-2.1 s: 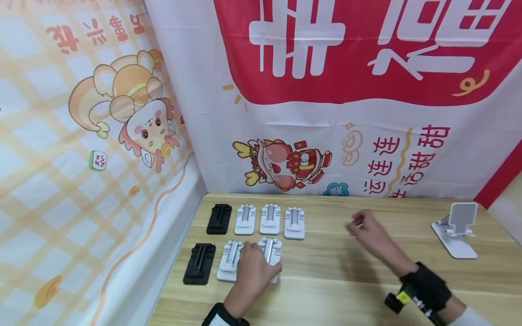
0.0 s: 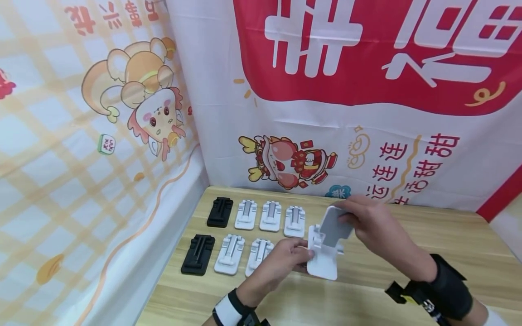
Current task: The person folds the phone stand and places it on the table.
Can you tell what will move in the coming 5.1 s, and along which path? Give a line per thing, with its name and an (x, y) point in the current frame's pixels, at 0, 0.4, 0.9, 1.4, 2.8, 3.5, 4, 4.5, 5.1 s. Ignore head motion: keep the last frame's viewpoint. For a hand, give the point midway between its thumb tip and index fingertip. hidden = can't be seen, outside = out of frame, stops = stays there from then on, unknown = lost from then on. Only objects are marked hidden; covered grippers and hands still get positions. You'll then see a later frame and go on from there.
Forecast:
white folding phone stand with grey pad: (328, 243) (321, 246) (314, 242) (316, 243) (310, 249) (294, 237) (299, 242) stops
left hand: (310, 247) (308, 253) (300, 249) (302, 252) (297, 248) (282, 236) (286, 239) (284, 236) (289, 240)
right hand: (333, 213) (320, 217) (316, 218) (311, 224) (310, 231) (292, 258) (302, 234) (304, 234) (303, 238)

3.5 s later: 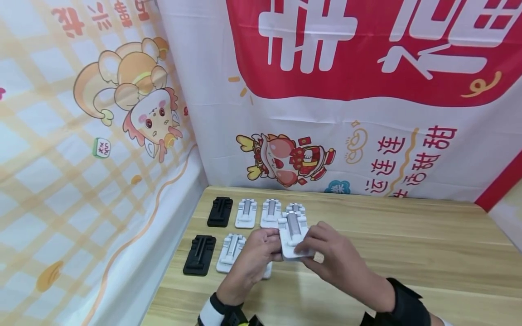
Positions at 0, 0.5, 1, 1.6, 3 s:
white folding phone stand with grey pad: (294, 235) (301, 240) (303, 239) (302, 243) (294, 259)
left hand: (283, 234) (287, 237) (284, 234) (289, 238) (281, 259)
right hand: (293, 256) (302, 232) (305, 232) (304, 236) (297, 257)

